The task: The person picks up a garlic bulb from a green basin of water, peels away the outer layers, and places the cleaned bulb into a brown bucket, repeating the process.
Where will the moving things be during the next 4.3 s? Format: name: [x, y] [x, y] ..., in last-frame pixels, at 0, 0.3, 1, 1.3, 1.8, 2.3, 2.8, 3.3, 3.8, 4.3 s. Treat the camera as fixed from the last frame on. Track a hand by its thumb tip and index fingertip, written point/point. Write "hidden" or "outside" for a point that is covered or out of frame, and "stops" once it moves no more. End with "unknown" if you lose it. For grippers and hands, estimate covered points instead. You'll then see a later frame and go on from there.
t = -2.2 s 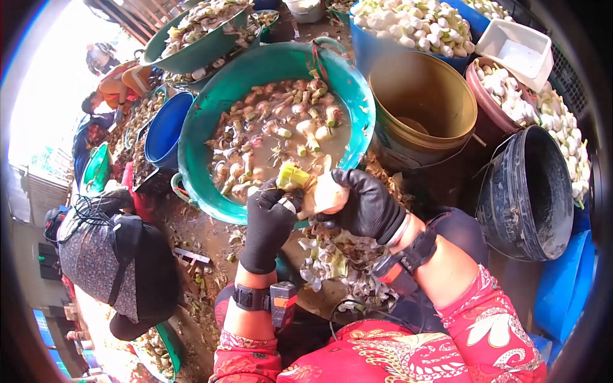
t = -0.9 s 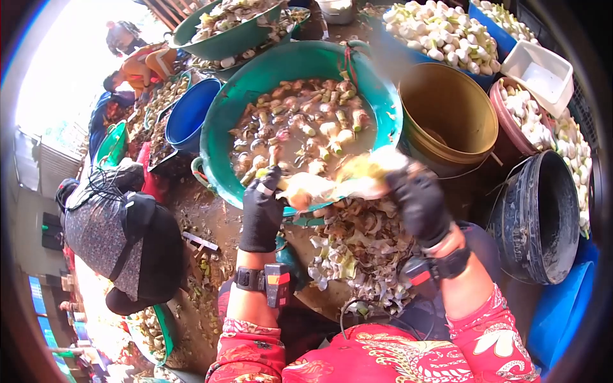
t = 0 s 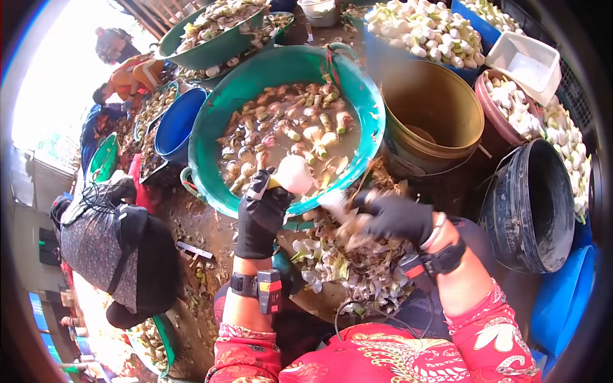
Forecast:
garlic bulb: [293, 175] [365, 191] hidden hidden hidden hidden hidden hidden hidden hidden
garlic bulb: hidden hidden hidden [336, 176] [351, 181] [336, 189] [339, 189] [345, 195] [344, 202] [321, 196]
left hand: [260, 178]/[270, 174] [298, 185]/[312, 175] [292, 172]/[296, 165] [317, 185]/[319, 173] [318, 214]/[321, 204] [315, 205]/[317, 190] [321, 199]/[322, 190] [326, 203]/[330, 193] [314, 205]/[318, 191] [303, 193]/[308, 184]
right hand: [361, 226]/[349, 199] [372, 177]/[355, 168] [373, 173]/[364, 159] [338, 197]/[339, 151] [340, 200]/[345, 165] [326, 209]/[336, 170] [332, 201]/[335, 169] [354, 173]/[351, 190] [352, 182]/[347, 199] [341, 203]/[338, 200]

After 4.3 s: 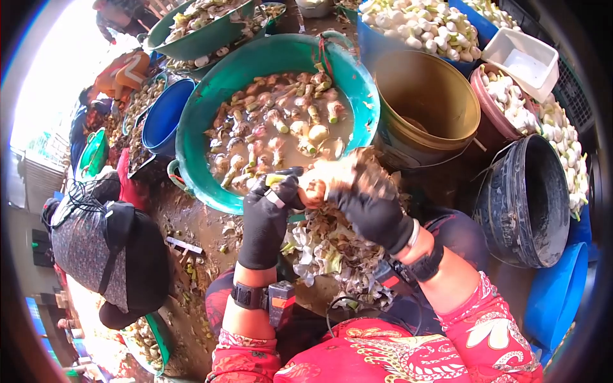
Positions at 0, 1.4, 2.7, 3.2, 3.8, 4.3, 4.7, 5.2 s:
garlic bulb: [314, 188] [331, 183] [268, 180] [424, 92] hidden hidden hidden hidden
garlic bulb: hidden hidden hidden hidden [282, 146] [322, 178] [326, 178] [330, 177]
left hand: [294, 185]/[300, 175] [309, 197]/[313, 181] [247, 179]/[261, 172] [257, 170]/[256, 158] [275, 151]/[275, 155] [294, 186]/[302, 179] [302, 180]/[309, 179] [309, 177]/[315, 175]
right hand: [336, 195]/[331, 192] [325, 203]/[326, 165] [349, 229]/[350, 219] [431, 111]/[402, 113] [361, 156]/[351, 148] [321, 193]/[321, 164] [325, 185]/[324, 163] [329, 183]/[327, 162]

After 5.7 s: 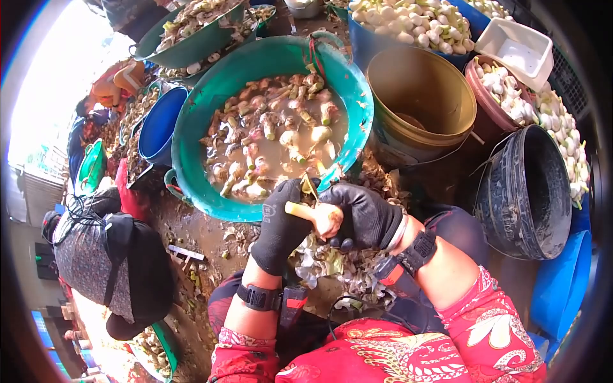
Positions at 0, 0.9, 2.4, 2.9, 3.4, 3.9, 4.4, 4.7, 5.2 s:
garlic bulb: [326, 219] [261, 183] hidden hidden hidden hidden hidden hidden hidden
garlic bulb: hidden hidden [315, 190] [316, 186] [320, 188] [327, 206] [330, 203] [288, 183] [304, 186]
left hand: [309, 201]/[308, 187] [247, 180]/[255, 175] [290, 191]/[298, 178] [296, 187]/[300, 182] [301, 206]/[301, 194] [304, 205]/[308, 192] [311, 200]/[312, 186] [278, 190]/[278, 197] [283, 187]/[289, 177]
right hand: [330, 195]/[324, 214] [335, 232]/[336, 226] [313, 208]/[306, 171] [310, 205]/[308, 171] [330, 182]/[314, 169] [329, 194]/[320, 202] [335, 185]/[319, 185] [334, 185]/[329, 197] [328, 195]/[332, 193]

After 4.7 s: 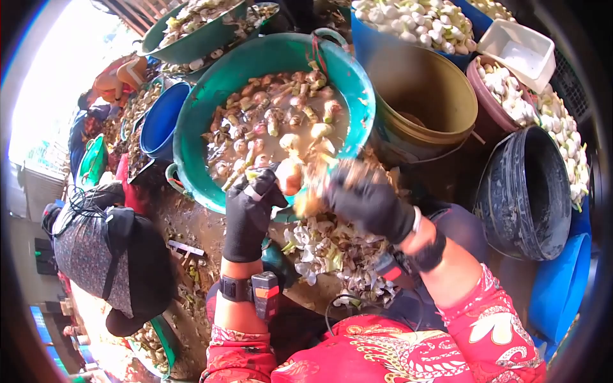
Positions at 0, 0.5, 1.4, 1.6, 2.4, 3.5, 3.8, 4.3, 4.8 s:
garlic bulb: [289, 176] [305, 180] [268, 167] [298, 179] [302, 181] hidden hidden hidden hidden
garlic bulb: hidden hidden hidden hidden hidden [284, 176] [309, 186] [312, 176] [316, 178]
left hand: [279, 183]/[279, 191] [284, 180]/[290, 171] [244, 168]/[257, 171] [277, 178]/[284, 164] [287, 189]/[290, 175] [262, 190]/[270, 169] [291, 197]/[293, 184] [283, 184]/[290, 175] [287, 187]/[292, 181]
right hand: [335, 178]/[330, 190] [328, 188]/[332, 187] [331, 233]/[334, 227] [332, 187]/[332, 180] [326, 214]/[318, 181] [310, 194]/[304, 156] [307, 203]/[305, 166] [320, 191]/[309, 158] [324, 176]/[312, 163]

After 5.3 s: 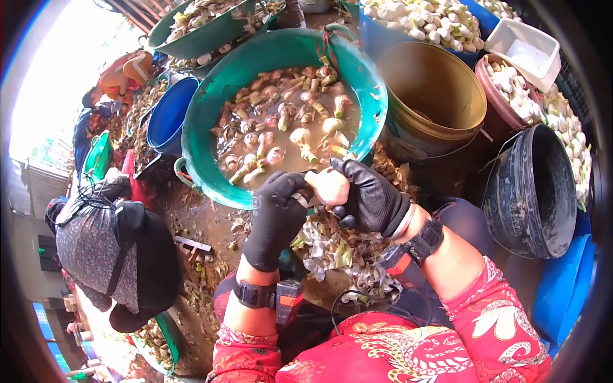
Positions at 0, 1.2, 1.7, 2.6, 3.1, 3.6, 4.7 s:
garlic bulb: [329, 187] [319, 192] [287, 160] [387, 155] [441, 114] hidden hidden
garlic bulb: hidden hidden hidden hidden hidden [319, 180] [332, 175]
left hand: [302, 192]/[305, 183] [299, 191]/[302, 185] [272, 177]/[273, 175] [307, 181]/[311, 168] [258, 178]/[260, 167] [301, 184]/[305, 165] [313, 179]/[320, 168]
right hand: [339, 160]/[324, 180] [344, 166]/[337, 168] [363, 169]/[369, 172] [406, 129]/[380, 135] [389, 136]/[367, 135] [321, 197]/[317, 164] [329, 182]/[323, 160]

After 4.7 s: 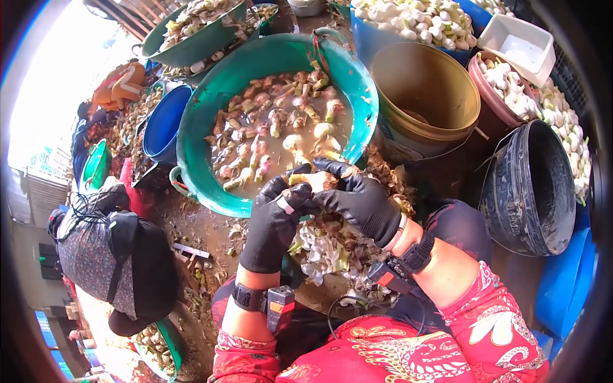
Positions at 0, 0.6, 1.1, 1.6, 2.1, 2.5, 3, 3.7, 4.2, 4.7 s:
garlic bulb: [321, 183] [328, 191] [326, 214] [300, 187] [319, 198] hidden hidden hidden hidden hidden
purplish garlic bulb: hidden hidden hidden hidden hidden hidden hidden hidden [287, 166] [338, 179]
left hand: [302, 188]/[309, 177] [306, 198]/[307, 183] [307, 201]/[306, 179] [278, 193]/[290, 189] [288, 212]/[290, 192] [246, 220]/[248, 195] [272, 184]/[272, 173] [271, 180]/[263, 173] [268, 172]/[276, 159] [314, 180]/[319, 178]
right hand: [318, 191]/[313, 168] [334, 175]/[314, 183] [329, 187]/[313, 208] [351, 160]/[328, 165] [318, 202]/[309, 196] [553, 149]/[548, 141] [347, 123]/[326, 122] [369, 152]/[357, 156] [329, 177]/[319, 155] [328, 201]/[331, 165]

